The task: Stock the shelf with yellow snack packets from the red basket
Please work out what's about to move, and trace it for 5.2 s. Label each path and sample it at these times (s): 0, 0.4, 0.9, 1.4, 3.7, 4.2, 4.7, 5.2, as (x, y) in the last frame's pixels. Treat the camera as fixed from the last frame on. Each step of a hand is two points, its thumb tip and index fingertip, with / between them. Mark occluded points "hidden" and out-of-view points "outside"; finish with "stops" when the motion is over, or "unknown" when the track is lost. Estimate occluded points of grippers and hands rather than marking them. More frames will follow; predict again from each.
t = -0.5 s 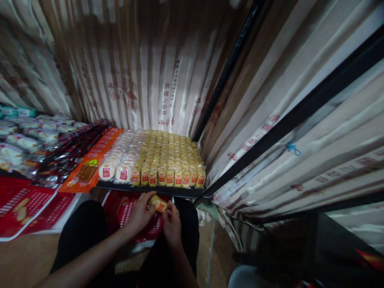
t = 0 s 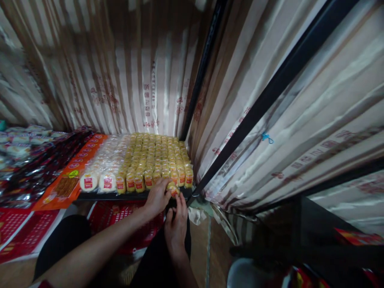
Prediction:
yellow snack packet: (173, 189) (183, 183) stops
left hand: (169, 190)/(173, 182) (181, 186)/(186, 179) stops
right hand: (173, 210)/(176, 196) (176, 204)/(183, 190) stops

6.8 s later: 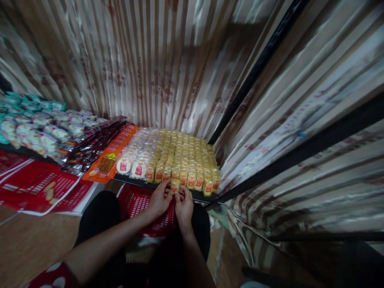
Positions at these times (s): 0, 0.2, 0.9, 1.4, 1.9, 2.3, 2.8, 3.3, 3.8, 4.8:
yellow snack packet: (175, 186) (174, 183) (198, 189) (199, 187) stops
left hand: (170, 191)/(171, 181) (169, 191)/(173, 184) outside (209, 212)/(215, 216) (193, 201)/(201, 192) (192, 200)/(199, 189) (201, 200)/(203, 190) stops
right hand: (177, 191)/(179, 186) (177, 188)/(178, 184) (201, 195)/(204, 192) (202, 195)/(205, 190) (204, 196)/(205, 190) (205, 198)/(204, 189) (203, 198)/(206, 188) (204, 198)/(209, 188) (204, 199)/(206, 189) (143, 213)/(140, 213)

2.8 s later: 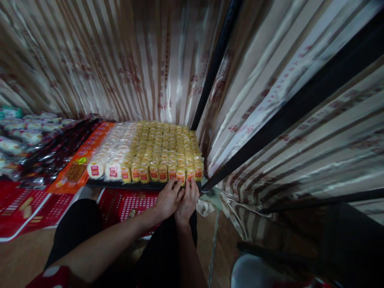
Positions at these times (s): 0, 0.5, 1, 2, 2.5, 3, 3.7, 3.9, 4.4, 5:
yellow snack packet: (132, 214) (132, 214) (132, 214) hidden hidden hidden (141, 208) (144, 209) (148, 207) (156, 204)
right hand: (184, 190)/(187, 179) (185, 189)/(190, 178) (185, 190)/(186, 180) (128, 213)/(126, 214) unknown

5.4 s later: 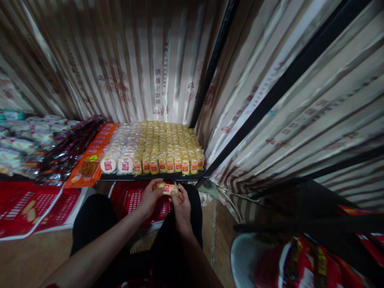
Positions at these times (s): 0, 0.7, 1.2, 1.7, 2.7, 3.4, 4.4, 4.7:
yellow snack packet: (169, 189) (175, 175) (177, 169) (178, 168) (179, 166) stops
left hand: (166, 188)/(162, 181) (174, 181)/(174, 175) (176, 175)/(175, 172) (177, 174)/(175, 176) (179, 173)/(180, 173) (177, 181)/(183, 169) (176, 186)/(183, 169) (175, 186)/(182, 169)
right hand: (173, 192)/(178, 184) (179, 180)/(187, 167) (182, 179)/(183, 168) (184, 181)/(183, 172) (182, 181)/(182, 170) (189, 180)/(188, 168) (190, 179)/(195, 168) (189, 179)/(193, 168)

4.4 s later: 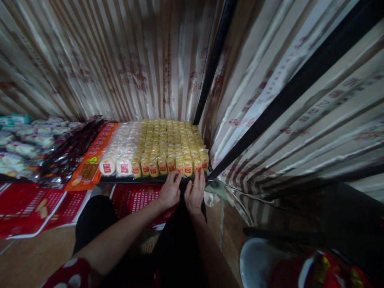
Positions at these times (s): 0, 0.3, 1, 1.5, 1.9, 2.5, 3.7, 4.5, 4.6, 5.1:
left hand: (176, 190)/(184, 172) (176, 189)/(183, 172) (176, 189)/(183, 172) (177, 188)/(183, 172) (176, 188)/(184, 172) (176, 187)/(183, 172) (163, 185)/(170, 182) (165, 185)/(171, 173) (165, 183)/(171, 171) (164, 187)/(170, 178)
right hand: (192, 182)/(197, 170) (190, 182)/(195, 170) (188, 182)/(194, 170) (189, 181)/(193, 169) (190, 178)/(193, 168) (185, 167)/(199, 160) (184, 157)/(198, 153) stops

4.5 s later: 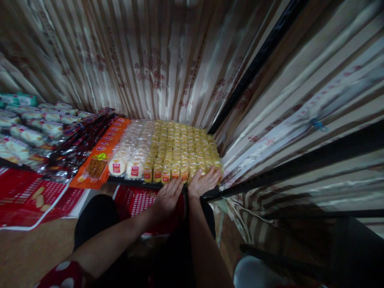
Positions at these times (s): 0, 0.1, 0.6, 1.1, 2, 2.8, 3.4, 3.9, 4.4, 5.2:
left hand: (177, 196)/(184, 184) (177, 194)/(184, 182) (177, 199)/(183, 189) (160, 192)/(168, 180) (165, 190)/(174, 178) (183, 172)/(186, 160) (182, 174)/(185, 162) (166, 192)/(171, 179) (169, 207)/(177, 197) (192, 196)/(193, 187)
right hand: (202, 171)/(215, 167) (202, 170)/(215, 167) (202, 171)/(215, 167) (202, 171)/(214, 167) (202, 170)/(214, 167) (202, 170)/(213, 166) (202, 171)/(212, 166) (202, 171)/(212, 167) (204, 172)/(217, 169) (206, 189)/(216, 181)

